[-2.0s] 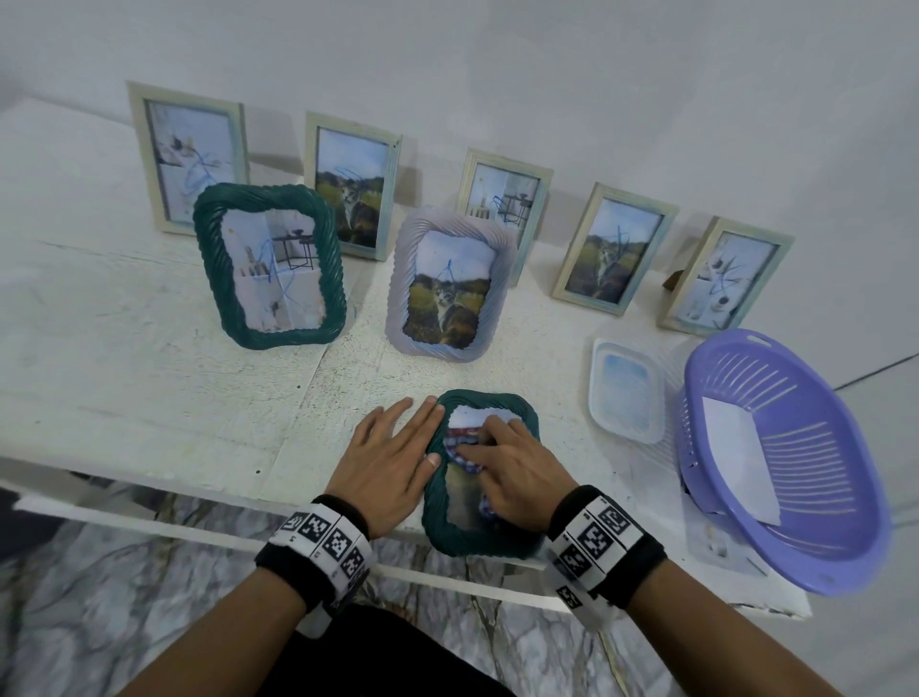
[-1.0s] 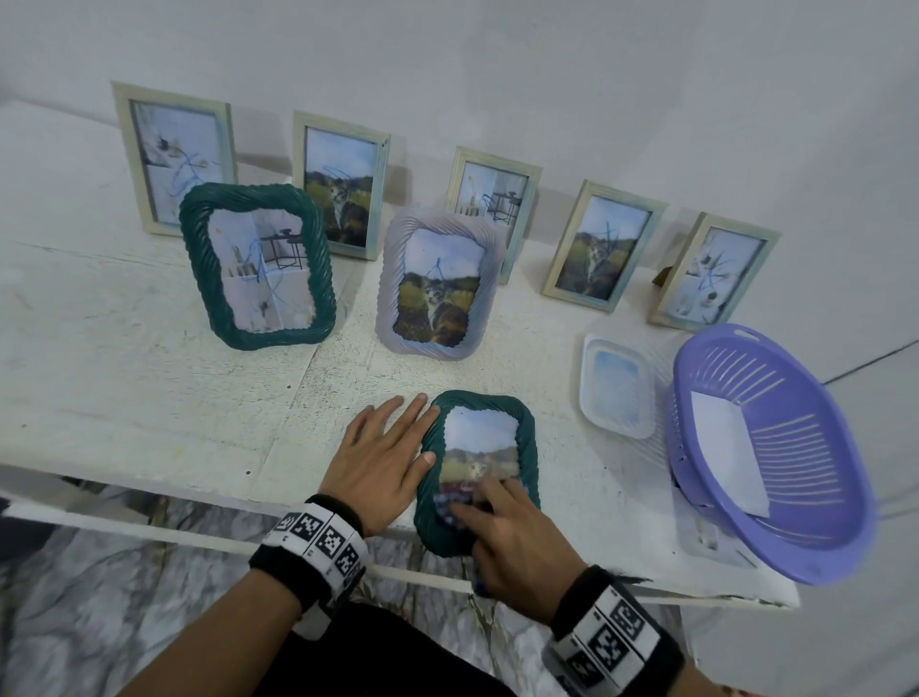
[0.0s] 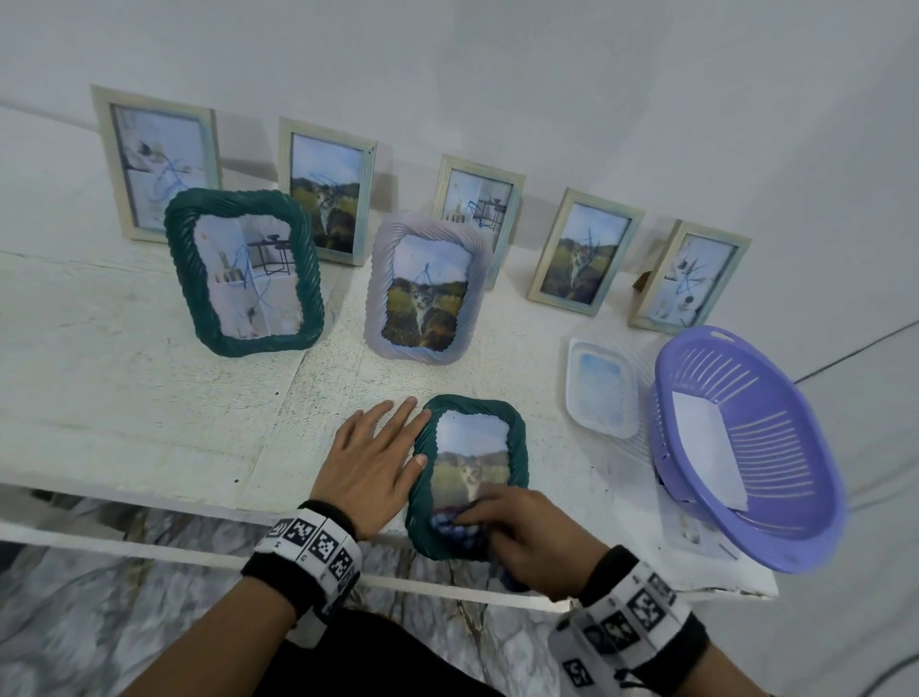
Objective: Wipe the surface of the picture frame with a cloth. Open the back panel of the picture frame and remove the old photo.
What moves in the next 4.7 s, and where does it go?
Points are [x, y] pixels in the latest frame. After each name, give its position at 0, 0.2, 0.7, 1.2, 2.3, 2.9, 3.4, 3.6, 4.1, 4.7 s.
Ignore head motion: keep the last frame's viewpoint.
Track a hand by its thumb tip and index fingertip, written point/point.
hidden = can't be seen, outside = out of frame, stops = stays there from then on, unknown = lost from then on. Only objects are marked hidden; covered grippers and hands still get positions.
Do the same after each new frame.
green woven picture frame: [468, 476] [468, 476] [468, 476] [468, 479] [468, 412] [542, 357] [552, 318] stops
blue checkered cloth: [459, 529] [546, 464] [582, 358] [598, 383] stops
left hand: [418, 458]/[421, 419] [418, 459]/[420, 420] [421, 455]/[423, 420] [431, 457]/[423, 430] [502, 410]/[458, 345] [495, 315]/[483, 299] [542, 314]/[515, 275] [536, 328]/[510, 281] [464, 315]/[469, 292] [399, 287]/[379, 247]
right hand: [496, 535]/[450, 526] [552, 447]/[521, 433] [575, 388]/[581, 364] [512, 476]/[515, 453] [526, 408]/[511, 399] [607, 317]/[564, 316] [616, 266]/[562, 285] [613, 267]/[562, 285] [642, 267]/[640, 273] [472, 284]/[475, 259]

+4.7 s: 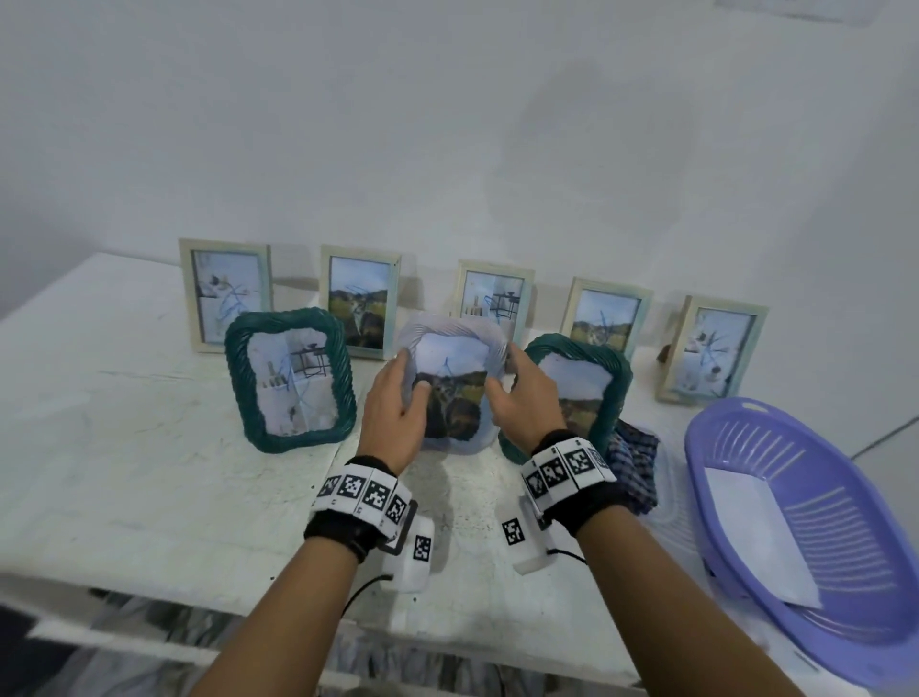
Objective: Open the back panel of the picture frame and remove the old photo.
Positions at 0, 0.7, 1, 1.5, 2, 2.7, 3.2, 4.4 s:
lavender woven picture frame: [452, 382] [492, 535] [483, 537] [463, 560] stops
cat landscape photo: [451, 387] [488, 530] hidden hidden hidden hidden hidden hidden
left hand: [421, 382]/[403, 347] [507, 533]/[472, 469] [512, 523]/[471, 461] [419, 520]/[423, 518] [420, 532]/[417, 508] [420, 509]/[414, 493] [440, 484]/[422, 482] [465, 583]/[425, 482]
right hand: [488, 375]/[489, 352] [563, 477]/[524, 474] [514, 498]/[487, 489] [528, 543]/[519, 527] [518, 531]/[506, 507] [487, 564]/[490, 520] [469, 596]/[474, 548] [529, 626]/[500, 606]

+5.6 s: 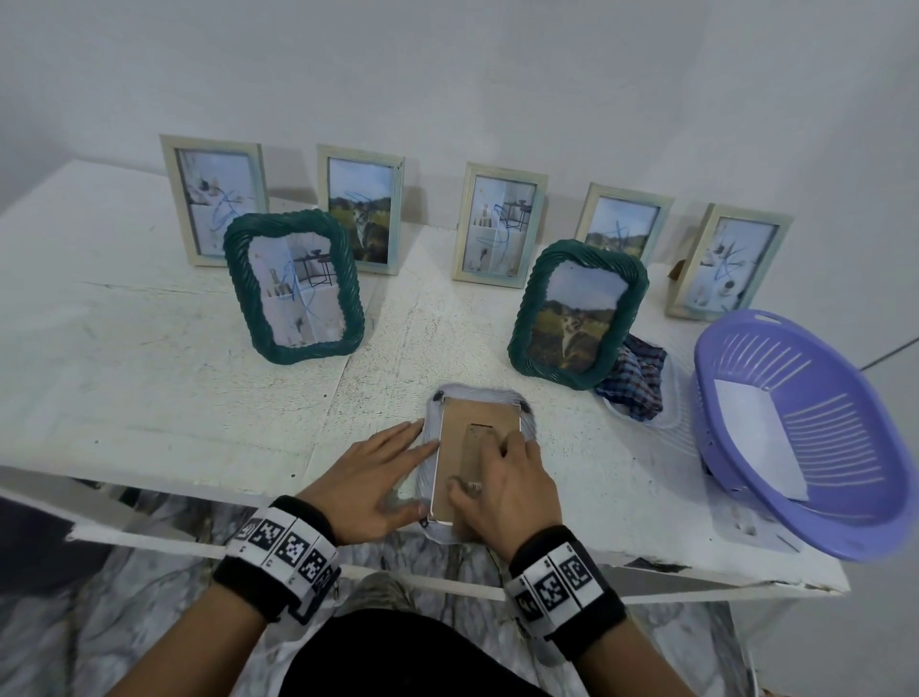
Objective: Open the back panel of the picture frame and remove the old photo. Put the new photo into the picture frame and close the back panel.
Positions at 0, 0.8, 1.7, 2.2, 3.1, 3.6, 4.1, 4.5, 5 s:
brown cardboard back panel: [477, 461] [598, 475] [615, 490] stops
cat landscape photo: hidden [481, 463] [480, 459] [491, 424] [741, 575] [760, 560] [742, 508] [740, 515] [740, 515]
left hand: [430, 505]/[439, 434] [433, 509]/[440, 439] [434, 507]/[441, 436] [433, 506]/[440, 435] [624, 456]/[630, 423] [727, 431]/[733, 408] [723, 436]/[730, 410] [713, 456]/[723, 418] [714, 455]/[722, 421]
right hand: [453, 476]/[485, 437] [595, 489]/[595, 461] [467, 525]/[476, 505] [515, 486]/[506, 426] [768, 646]/[765, 613] [787, 634]/[776, 590] [778, 553]/[770, 543] outside [740, 422]/[734, 380]

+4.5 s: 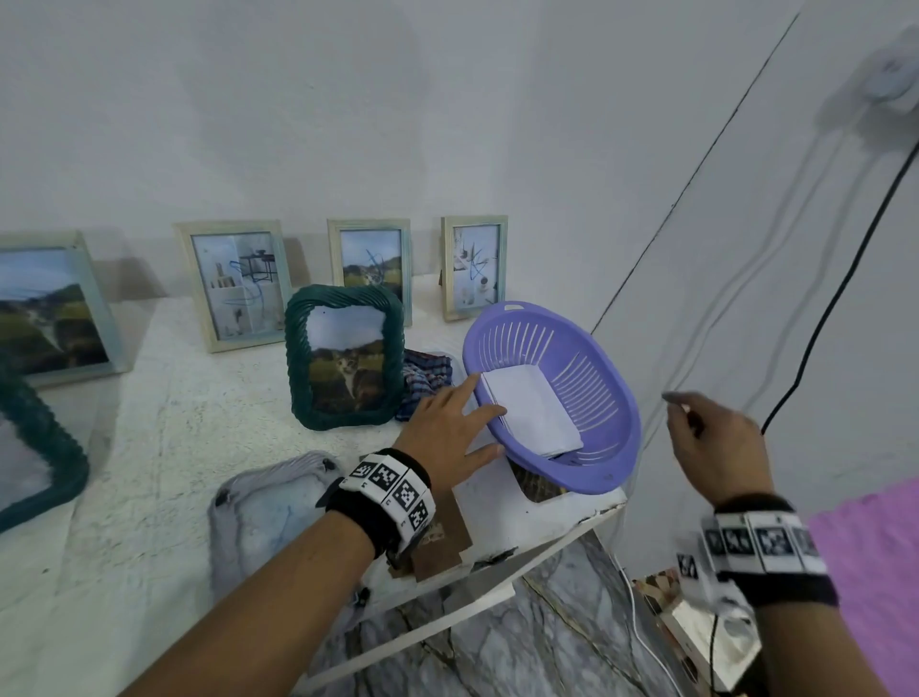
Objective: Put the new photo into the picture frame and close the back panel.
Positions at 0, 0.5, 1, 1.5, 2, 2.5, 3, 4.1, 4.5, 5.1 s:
brown cardboard back panel: [438, 535] [438, 535] [438, 535] [438, 535] [438, 535] [438, 535] [438, 535] [389, 510] [284, 559] [281, 561]
white-backed interior photo: [531, 410] [531, 410] [530, 394] [430, 393] [298, 511] [284, 541] [285, 557] [290, 554] hidden hidden
left hand: [499, 443]/[500, 405] [500, 442]/[501, 407] [503, 438]/[503, 396] [401, 386]/[405, 366] [266, 528]/[264, 476] [242, 561]/[238, 509] [241, 577]/[224, 518] [217, 586]/[220, 540] [223, 587]/[227, 541] [232, 591]/[228, 537]
right hand: [674, 408]/[663, 403] [522, 397]/[509, 362] [529, 344]/[515, 336] [449, 322]/[434, 304] [347, 505]/[345, 493] [336, 526]/[335, 517] [333, 540]/[332, 530] [372, 509]/[410, 492] [259, 560]/[313, 505] [270, 549]/[314, 519]

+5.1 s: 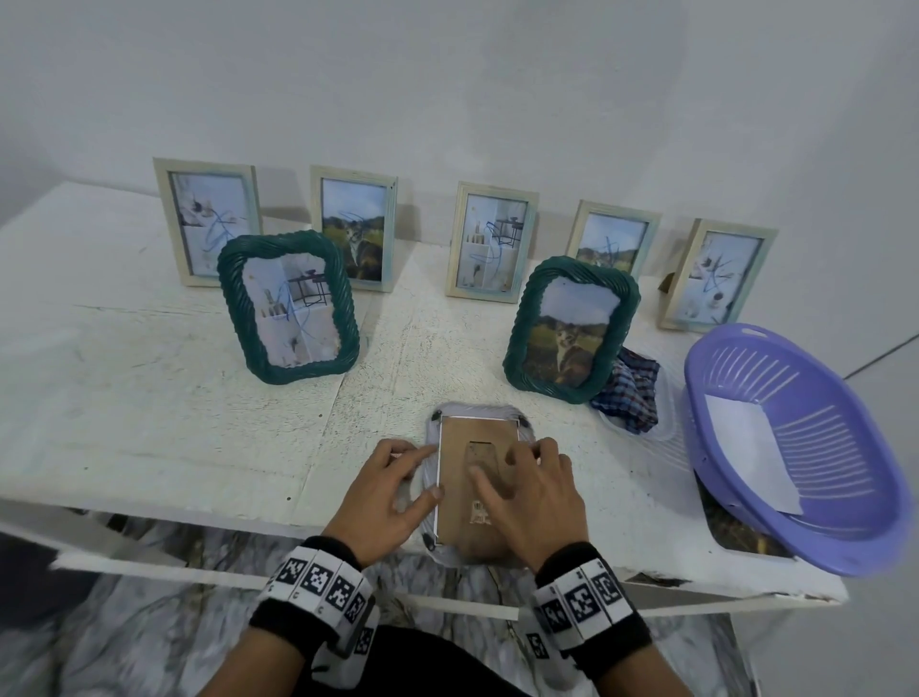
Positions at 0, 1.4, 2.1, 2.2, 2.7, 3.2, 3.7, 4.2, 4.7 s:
left hand: [440, 488]/[441, 445] [443, 500]/[452, 463] [421, 553]/[435, 541] [424, 564]/[440, 540] [424, 552]/[439, 540] [481, 501]/[483, 463] [479, 495]/[482, 463] [451, 439]/[441, 409] [446, 429]/[446, 415]
right hand: [473, 469]/[506, 461] [485, 559]/[491, 511] [465, 572]/[471, 525] [467, 572]/[470, 524] [467, 573]/[469, 523] [511, 446]/[522, 425] [532, 446]/[513, 426] [490, 492]/[488, 454] [491, 495]/[488, 449]

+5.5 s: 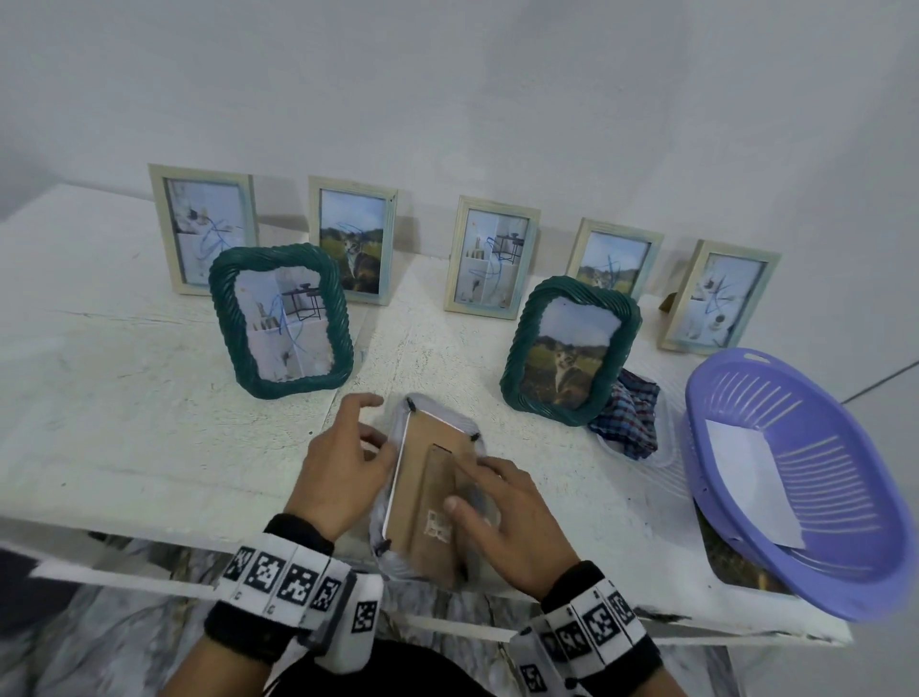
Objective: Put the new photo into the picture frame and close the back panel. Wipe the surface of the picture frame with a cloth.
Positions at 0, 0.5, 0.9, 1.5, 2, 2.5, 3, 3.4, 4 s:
blue checkered cloth: [627, 412] [627, 412] [627, 412] [636, 395] [514, 474] [477, 479] [482, 460] [481, 453] [464, 428]
lavender woven picture frame: [427, 489] [496, 509] [472, 502] stops
white-backed interior photo: hidden [496, 506] [470, 500] stops
left hand: [396, 438]/[387, 399] [451, 495]/[459, 452] [434, 503]/[443, 457] [432, 503]/[442, 459] [443, 502]/[450, 448] [447, 510]/[462, 448] [446, 510]/[462, 445] [445, 507]/[460, 443] [423, 469]/[436, 417]
right hand: [452, 502]/[453, 457] [545, 493]/[540, 492] [551, 466]/[562, 464] [641, 420]/[649, 418] [513, 513]/[520, 481] [489, 523]/[468, 499] [505, 533]/[478, 483] [505, 500]/[475, 467] [484, 492]/[464, 444]

